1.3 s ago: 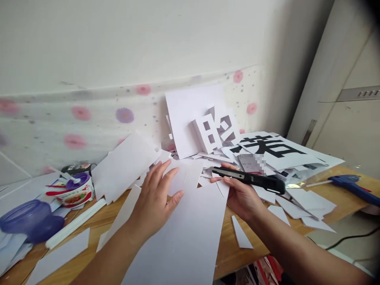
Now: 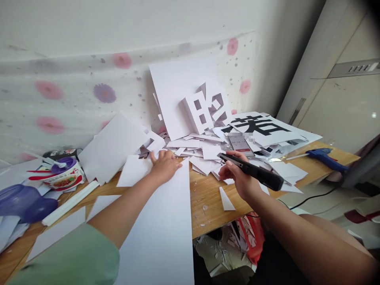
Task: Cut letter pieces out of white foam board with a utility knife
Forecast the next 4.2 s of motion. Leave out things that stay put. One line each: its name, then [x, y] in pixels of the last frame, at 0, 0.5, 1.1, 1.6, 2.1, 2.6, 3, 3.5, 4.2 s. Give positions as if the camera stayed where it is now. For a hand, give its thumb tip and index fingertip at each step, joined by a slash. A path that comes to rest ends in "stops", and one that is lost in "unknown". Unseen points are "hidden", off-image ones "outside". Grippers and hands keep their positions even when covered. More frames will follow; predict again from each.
large notched white foam board: [160, 226] [161, 241] stops
black utility knife: [252, 170] [214, 170] [213, 176] [213, 178] [212, 179] [212, 180] [216, 184] [223, 176] [230, 181]
small triangular white foam piece: hidden hidden hidden hidden hidden hidden hidden [198, 177] [211, 181]
left hand: [179, 162]/[177, 170] [184, 186]/[191, 180] [184, 186]/[191, 181] [185, 185]/[191, 182] [185, 185]/[190, 182] [185, 185]/[190, 180] [184, 184]/[190, 177] [197, 182]/[194, 178] [199, 182]/[207, 177]
right hand: [227, 160]/[228, 153] [197, 172]/[196, 169] [198, 179]/[194, 175] [198, 179]/[193, 175] [198, 179]/[194, 174] [198, 182]/[193, 177] [202, 185]/[197, 181] [208, 169]/[206, 159] [220, 172]/[210, 161]

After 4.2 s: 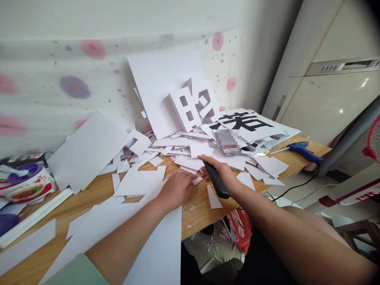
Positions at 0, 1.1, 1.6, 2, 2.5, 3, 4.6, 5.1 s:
large notched white foam board: [145, 244] [139, 246] [190, 217] [219, 202] [155, 221] [154, 219] [161, 225] [159, 230]
black utility knife: [216, 179] [202, 249] [242, 205] [268, 177] [224, 195] [228, 203] [221, 209] [221, 209]
wide slanted white foam strip: [27, 245] [27, 245] [27, 245] outside outside stops
long slanted white foam strip: [77, 224] [77, 224] [77, 224] [11, 262] outside stops
short narrow white foam strip: [116, 182] [116, 182] [116, 182] [71, 207] hidden hidden hidden [62, 216]
long triangular white foam scrap: hidden hidden [128, 197] [96, 200] hidden hidden hidden hidden
small triangular white foam piece: [197, 180] [188, 186] hidden hidden hidden hidden hidden hidden
left hand: [186, 182]/[194, 176] [86, 217]/[85, 210] [148, 223]/[154, 200] [113, 217]/[118, 197] [89, 188]/[106, 182] [95, 184]/[104, 172] [126, 163]/[131, 164] [76, 192]/[85, 188]
right hand: [207, 170]/[196, 159] [184, 231]/[191, 215] unknown

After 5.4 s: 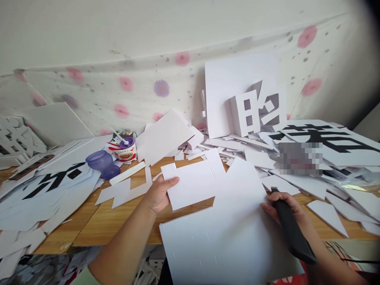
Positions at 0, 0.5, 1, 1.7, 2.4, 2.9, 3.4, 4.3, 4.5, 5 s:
large notched white foam board: [223, 218] [228, 220] [233, 224] [221, 216] [219, 217] [218, 216] [220, 219] [220, 221] [221, 222] [223, 222]
black utility knife: [291, 226] outside [361, 217] [298, 214] [290, 216] [288, 213] [289, 218] [297, 222] [300, 225] [301, 224]
left hand: [181, 176]/[183, 171] [191, 178]/[190, 160] [200, 184]/[197, 166] [199, 185]/[195, 168] [196, 188]/[193, 171] [197, 188]/[192, 169] [198, 189]/[196, 175] [201, 192]/[202, 178] stops
right hand: [263, 204]/[269, 200] outside/[365, 153] [276, 170]/[283, 160] [248, 175]/[255, 165] [246, 179]/[246, 170] [244, 175]/[244, 165] [246, 180]/[242, 170] [249, 183]/[247, 175] [252, 184]/[249, 176] [253, 183]/[248, 176]

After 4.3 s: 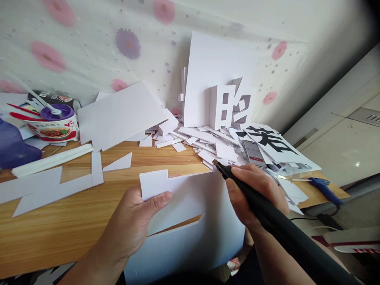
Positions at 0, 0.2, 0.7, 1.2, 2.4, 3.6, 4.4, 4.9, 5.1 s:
large notched white foam board: [191, 224] [192, 224] [194, 223] [193, 224] [191, 220] [200, 219] [203, 221] [208, 219] [209, 219]
black utility knife: [278, 224] [280, 226] [280, 224] [281, 226] [276, 230] [273, 226] [251, 229] [341, 222] [339, 214]
left hand: [172, 190]/[173, 172] [173, 189]/[173, 171] [173, 189]/[173, 172] [173, 190]/[173, 170] [171, 182]/[171, 167] [178, 185]/[176, 170] [185, 192]/[183, 178] [187, 187]/[185, 171] [187, 186]/[185, 170]
right hand: [228, 179]/[231, 171] [230, 180]/[232, 173] [231, 179]/[231, 172] [229, 182]/[231, 174] [225, 193]/[227, 176] [241, 199]/[229, 190] [240, 198]/[240, 208] [269, 179]/[267, 165] [262, 176]/[261, 164]

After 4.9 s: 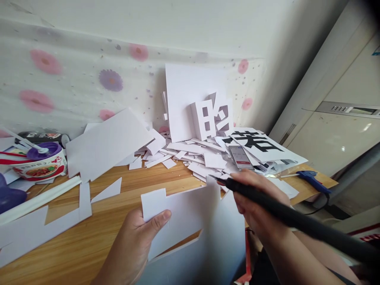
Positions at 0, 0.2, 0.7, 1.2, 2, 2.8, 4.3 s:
large notched white foam board: [193, 236] [193, 236] [192, 236] [192, 238] [193, 240] [190, 239] [188, 246]
black utility knife: [291, 217] [294, 209] [284, 223] [279, 229] [278, 232] [269, 234] [233, 226]
left hand: [169, 206]/[170, 190] [169, 206]/[170, 189] [169, 207]/[168, 189] [168, 210]/[170, 193] [170, 211]/[170, 193] [168, 210]/[167, 193] [174, 203]/[175, 184]
right hand: [237, 187]/[233, 174] [234, 184]/[232, 173] [224, 184]/[227, 177] [221, 185]/[223, 180] [224, 191]/[224, 184] [220, 194]/[220, 182] [224, 187]/[214, 192]

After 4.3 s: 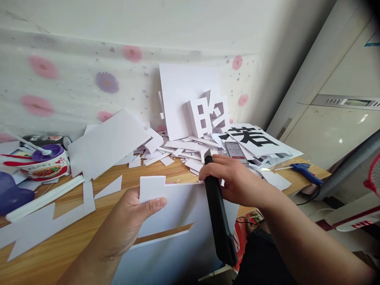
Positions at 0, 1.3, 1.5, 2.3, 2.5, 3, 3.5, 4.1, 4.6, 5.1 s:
large notched white foam board: [178, 230] [145, 200] [154, 165] [145, 120] [121, 119] [117, 128] [128, 131] [153, 140] [169, 143] [180, 144]
black utility knife: [218, 212] [240, 185] [241, 192] [206, 207] [188, 203] [183, 196] [178, 189] [183, 182] [181, 188] [181, 191]
left hand: [167, 194]/[169, 178] [193, 130]/[202, 112] [197, 181]/[191, 173] [175, 163]/[173, 152] [151, 155]/[149, 151] [139, 155]/[137, 154] [154, 159]/[150, 160] [159, 162]/[158, 165] [166, 167]/[167, 168] [169, 170]/[174, 167]
right hand: [213, 179]/[203, 183] [205, 181]/[210, 176] [208, 174]/[214, 170] [182, 181]/[194, 175] [181, 186]/[184, 173] unknown

